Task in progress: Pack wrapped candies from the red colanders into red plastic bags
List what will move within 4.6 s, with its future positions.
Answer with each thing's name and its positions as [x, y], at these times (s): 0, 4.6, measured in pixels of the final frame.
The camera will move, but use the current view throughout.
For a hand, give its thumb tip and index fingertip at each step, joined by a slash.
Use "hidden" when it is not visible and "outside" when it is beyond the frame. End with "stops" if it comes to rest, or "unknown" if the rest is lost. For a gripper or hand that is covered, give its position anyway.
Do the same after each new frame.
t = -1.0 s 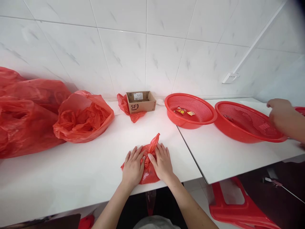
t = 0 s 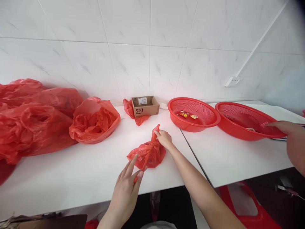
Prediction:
left hand: [141, 173]/[146, 167] [45, 134]/[46, 132]
right hand: [155, 130]/[155, 136] [159, 168]/[157, 163]

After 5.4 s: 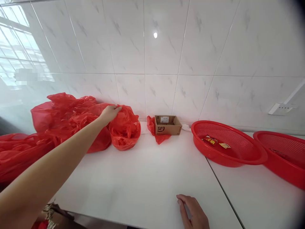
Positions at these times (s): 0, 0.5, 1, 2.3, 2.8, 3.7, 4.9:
red plastic bag with handles: hidden [190, 158] [231, 197] [195, 225] outside [185, 198] [185, 198]
red plastic colander: [227, 144] [227, 144] [227, 144] [227, 144] [227, 144] [245, 167] [248, 174]
red candy packet with white lettering: hidden hidden hidden hidden hidden [215, 158] [179, 172]
right hand: [181, 203]/[177, 200] [202, 186]/[196, 175] [245, 187]/[231, 178] [211, 189]/[212, 196] [193, 208]/[187, 202] [217, 169]/[214, 163] [189, 180]/[183, 162]

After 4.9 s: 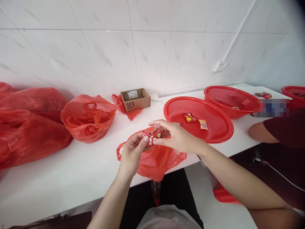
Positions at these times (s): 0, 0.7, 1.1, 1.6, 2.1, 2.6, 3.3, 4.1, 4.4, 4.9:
red candy packet with white lettering: [151, 137] [155, 152] stops
dark red candy packet with white label: hidden hidden hidden [178, 112] [155, 135] [154, 140] [143, 142] [135, 153] stops
dark red candy packet with white label: hidden hidden hidden [171, 103] [151, 205] [151, 205] [151, 205] [143, 206] [149, 147] [147, 143]
left hand: [149, 136]/[151, 135] [131, 140]/[128, 135] [123, 150]/[122, 146] [123, 149]/[123, 146] [146, 140]/[144, 134] [130, 145]/[130, 142] [141, 147]/[142, 145] [122, 153]/[123, 151] [138, 153]/[145, 152] [141, 144]/[143, 142]
right hand: [155, 140]/[149, 127] [160, 129]/[157, 128] [176, 124]/[173, 119] [176, 111]/[175, 108] [153, 135]/[149, 133] [154, 147]/[148, 138] [159, 149]/[156, 143] [142, 214]/[143, 205] [153, 144]/[149, 153] [185, 127]/[182, 123]

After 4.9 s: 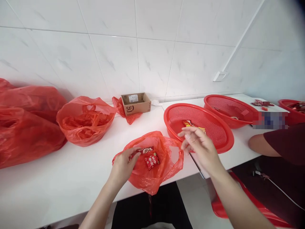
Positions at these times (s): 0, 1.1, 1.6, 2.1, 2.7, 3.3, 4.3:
red plastic bag with handles: [150, 162] [150, 162] [150, 162] [150, 162] [150, 162] [147, 159] [150, 155]
red and yellow candy packet: [188, 124] [176, 114] [147, 140] [152, 153] [152, 153] [141, 159] [141, 159]
pale yellow candy packet: [202, 130] [202, 130] [202, 130] [198, 131] [170, 125] [156, 146] [156, 150]
left hand: [139, 152]/[140, 149] [125, 156]/[125, 153] [144, 146]/[141, 142] [147, 171]/[148, 162] [139, 163]/[142, 158] [139, 162]/[141, 158] [116, 170]/[117, 171]
right hand: [186, 136]/[182, 132] [182, 114]/[177, 110] [186, 119]/[182, 116] [196, 134]/[194, 130] [172, 126]/[169, 123] [161, 145]/[156, 138] [188, 155]/[190, 143]

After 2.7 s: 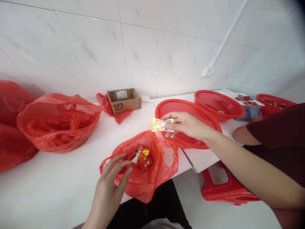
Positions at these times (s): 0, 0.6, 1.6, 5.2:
red plastic bag with handles: [143, 165] [138, 161] [141, 158] [119, 166]
red and yellow candy packet: [144, 156] [131, 162] [118, 164] [118, 164]
pale yellow candy packet: [163, 125] [147, 147] [141, 168] [141, 168]
left hand: [130, 168]/[133, 162] [130, 165]/[132, 161] [103, 179]/[105, 179] [75, 169]/[65, 147]
right hand: [164, 126]/[161, 122] [154, 145]/[147, 137] [181, 154]/[183, 141] [170, 153]/[173, 126]

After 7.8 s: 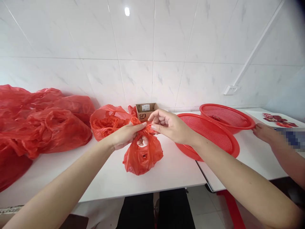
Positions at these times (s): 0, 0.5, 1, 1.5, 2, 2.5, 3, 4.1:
red plastic bag with handles: [142, 153] [150, 158] [150, 151] [155, 155] [158, 158] stops
left hand: [149, 122]/[151, 135] [140, 136]/[149, 131] [120, 141]/[121, 149] [140, 144]/[143, 144] [148, 152]/[153, 147] [142, 152]/[145, 152] [151, 157]/[155, 150] [139, 153]/[138, 144]
right hand: [152, 128]/[150, 124] [148, 136]/[140, 131] [172, 138]/[171, 143] [175, 137]/[172, 139] [166, 141]/[162, 140] [169, 141]/[165, 140] [160, 151]/[156, 148] [179, 148]/[177, 150]

